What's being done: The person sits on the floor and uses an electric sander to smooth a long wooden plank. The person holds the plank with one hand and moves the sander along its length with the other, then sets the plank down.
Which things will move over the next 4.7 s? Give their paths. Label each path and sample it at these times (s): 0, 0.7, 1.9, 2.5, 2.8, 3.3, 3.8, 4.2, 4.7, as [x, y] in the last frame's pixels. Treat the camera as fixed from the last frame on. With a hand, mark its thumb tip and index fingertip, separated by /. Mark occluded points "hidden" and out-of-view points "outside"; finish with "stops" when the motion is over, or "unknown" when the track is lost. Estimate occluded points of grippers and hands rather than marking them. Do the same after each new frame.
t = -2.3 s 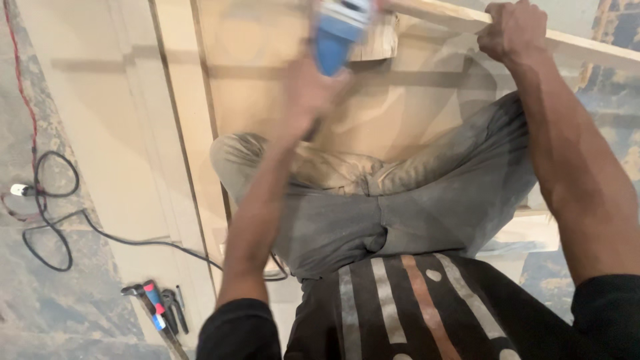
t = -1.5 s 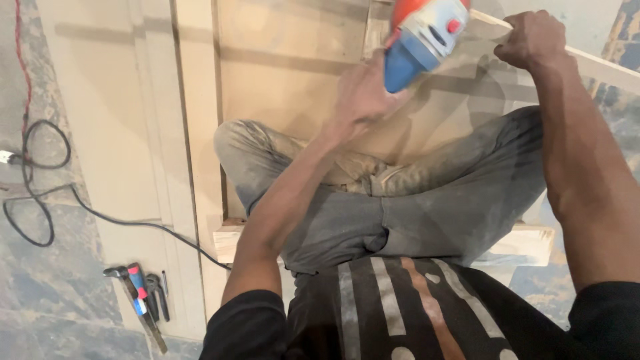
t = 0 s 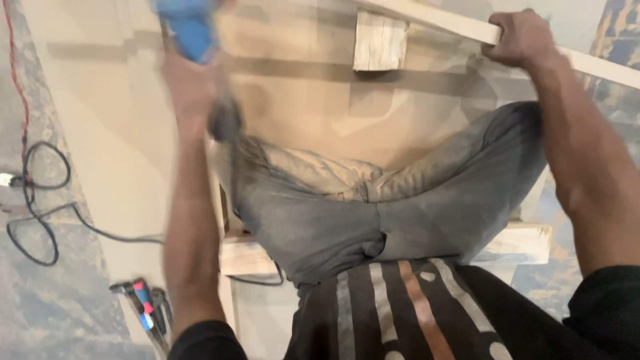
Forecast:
blue electric sander: [198, 45] [137, 38] [281, 63] [168, 32] [258, 49] [227, 42] [106, 91] [169, 96] [231, 88]
long rounded wooden strip: [460, 25] [463, 27] [442, 22] [445, 23] [444, 17] [435, 21] [429, 46] [435, 30] [439, 27]
left hand: [222, 52]/[195, 36] [161, 28]/[140, 24] [301, 78]/[275, 59] [191, 26]/[173, 25] [279, 71]/[255, 57] [254, 60]/[225, 38] [130, 87]/[119, 79] [193, 103]/[179, 94] [259, 101]/[243, 97]
right hand: [489, 50]/[497, 39] [490, 50]/[492, 44] [533, 69]/[540, 55] [532, 72]/[532, 59] [529, 70]/[525, 59] [532, 70]/[528, 58] [525, 89]/[530, 56] [503, 60]/[518, 51] [514, 50]/[522, 49]

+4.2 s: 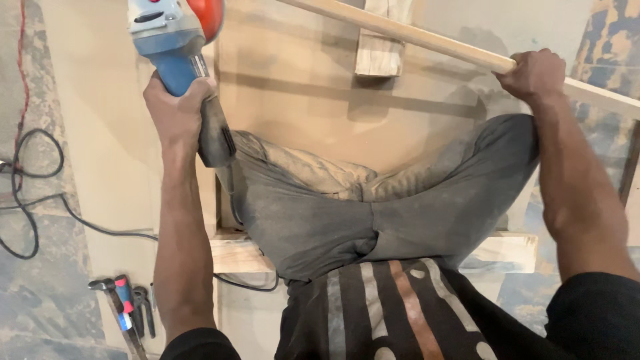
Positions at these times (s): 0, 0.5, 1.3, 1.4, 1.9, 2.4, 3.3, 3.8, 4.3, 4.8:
blue electric sander: [183, 72] [243, 71] [153, 40] [178, 45] [347, 78] [179, 45] [101, 37] [332, 84] [152, 58] [339, 80]
left hand: [205, 81]/[192, 72] [268, 86]/[252, 82] [171, 36]/[170, 42] [196, 43]/[189, 45] [351, 100]/[331, 75] [197, 40]/[180, 35] [116, 29]/[99, 24] [333, 105]/[309, 76] [168, 52]/[157, 51] [341, 102]/[317, 63]
right hand: [496, 73]/[510, 66] [506, 64]/[514, 64] [494, 73]/[513, 70] [495, 72]/[513, 69] [502, 72]/[513, 66] [509, 74]/[519, 67] [510, 69]/[516, 62] [514, 70]/[517, 67] [514, 71]/[519, 69] [511, 77]/[516, 65]

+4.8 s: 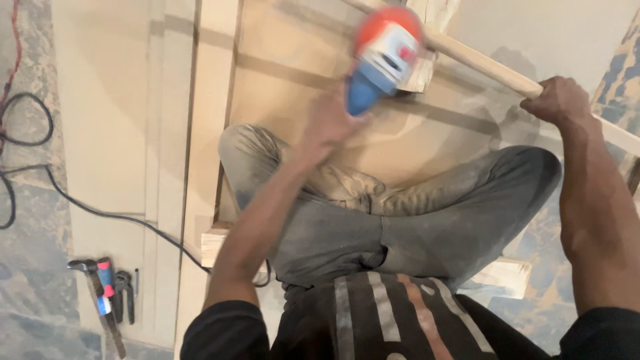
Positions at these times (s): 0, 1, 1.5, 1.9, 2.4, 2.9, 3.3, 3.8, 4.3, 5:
blue electric sander: [368, 88] [295, 62] [232, 49] [353, 92] [214, 42] [248, 55] [286, 73] [260, 53] [335, 91] [292, 65]
long rounded wooden strip: [465, 55] [466, 59] [462, 61] [466, 61] [463, 53] [463, 62] [465, 58] [461, 59] [432, 23] [396, 48]
left hand: [368, 111]/[347, 67] [312, 81]/[281, 43] [254, 57]/[210, 32] [352, 115]/[325, 52] [242, 48]/outside [274, 67]/[226, 24] [296, 92]/[249, 46] [283, 73]/[231, 28] [335, 123]/[297, 68] [290, 31]/outside
right hand: [528, 105]/[534, 95] [522, 94]/[532, 92] [526, 97]/[529, 97] [531, 108]/[533, 102] [531, 107]/[539, 100] [528, 103]/[532, 99] [527, 107]/[528, 100] [530, 99]/[531, 96] [506, 73]/[522, 51] [337, 37]/outside

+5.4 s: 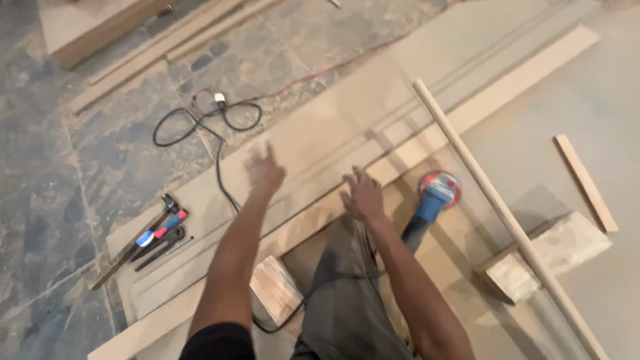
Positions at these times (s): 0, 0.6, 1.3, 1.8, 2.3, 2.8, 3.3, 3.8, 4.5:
long flat wooden plank: [335, 200] [335, 200] [335, 200] [293, 225] [298, 223] [302, 221] [303, 220] [302, 207] [305, 210]
long grooved MDF board: [325, 178] [325, 178] [325, 178] [325, 178] [325, 178] [312, 183] [312, 183] [311, 173] [314, 175]
left hand: [284, 169]/[269, 141] [281, 220]/[267, 200] [267, 210]/[245, 192] [267, 243]/[252, 217] [268, 246]/[254, 218] [266, 243]/[259, 216] [268, 256]/[264, 220] [267, 243]/[266, 227] [326, 234]/[321, 218]
right hand: [344, 194]/[348, 176] [323, 208]/[322, 184] [314, 219]/[308, 190] [317, 235]/[317, 222] [321, 235]/[319, 222] [323, 234]/[326, 231] [323, 246]/[326, 237] [319, 242]/[315, 223] [321, 195]/[332, 177]

